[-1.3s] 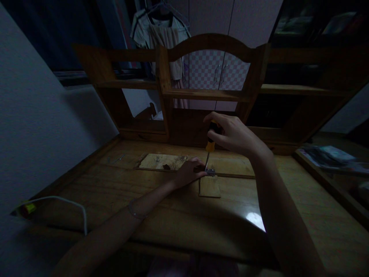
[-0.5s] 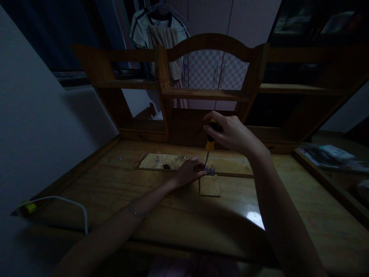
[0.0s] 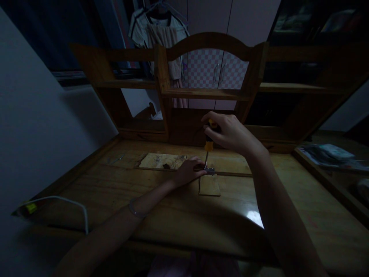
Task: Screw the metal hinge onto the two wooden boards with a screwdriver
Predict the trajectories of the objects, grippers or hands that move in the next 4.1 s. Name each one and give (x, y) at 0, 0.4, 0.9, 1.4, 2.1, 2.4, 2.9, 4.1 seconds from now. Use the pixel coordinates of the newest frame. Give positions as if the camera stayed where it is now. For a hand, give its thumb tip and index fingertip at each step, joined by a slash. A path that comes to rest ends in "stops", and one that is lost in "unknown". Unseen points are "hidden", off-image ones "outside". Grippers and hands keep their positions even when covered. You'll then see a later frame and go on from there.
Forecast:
left hand: (207, 172)/(207, 167) (207, 172)/(206, 167) (207, 172)/(205, 168) (207, 171)/(205, 167) (206, 172)/(204, 167) (208, 172)/(204, 168) (207, 170)/(205, 168) (200, 158)/(203, 163)

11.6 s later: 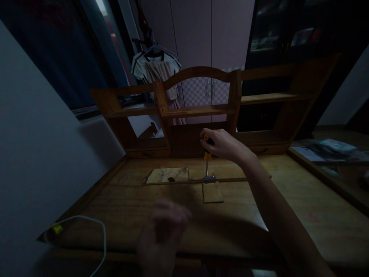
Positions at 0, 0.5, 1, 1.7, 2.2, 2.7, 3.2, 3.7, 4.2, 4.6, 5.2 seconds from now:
right hand: (203, 143)/(200, 140) (202, 144)/(199, 140) (202, 140)/(202, 139) (205, 139)/(203, 138) (198, 139)/(197, 135) (201, 137)/(199, 132) (201, 139)/(195, 132) (200, 139)/(197, 133) (203, 141)/(199, 133) stops

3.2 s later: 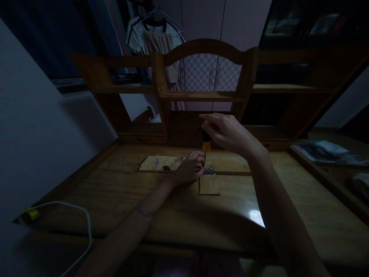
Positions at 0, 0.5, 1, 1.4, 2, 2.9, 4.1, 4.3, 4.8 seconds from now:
left hand: (203, 168)/(206, 166) (202, 168)/(205, 167) (205, 177)/(205, 160) (200, 175)/(200, 160) (200, 172)/(200, 160) (200, 172)/(200, 158) (205, 173)/(205, 162) (206, 170)/(204, 166) (205, 169)/(204, 167)

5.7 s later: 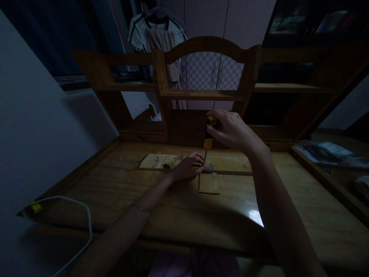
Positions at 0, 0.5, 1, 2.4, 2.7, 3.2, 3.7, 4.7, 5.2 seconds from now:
left hand: (203, 168)/(204, 166) (203, 169)/(204, 167) (203, 169)/(204, 166) (202, 175)/(202, 159) (200, 173)/(199, 156) (200, 171)/(199, 156) (200, 171)/(198, 157) (200, 171)/(199, 157) (204, 172)/(201, 157)

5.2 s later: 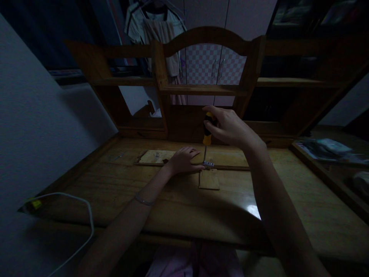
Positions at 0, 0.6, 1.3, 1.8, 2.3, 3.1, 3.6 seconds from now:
left hand: (204, 168)/(202, 153) (212, 167)/(205, 155) (210, 167)/(207, 161) (210, 167)/(207, 161) (205, 171)/(205, 152) (203, 168)/(202, 153) (203, 169)/(202, 153)

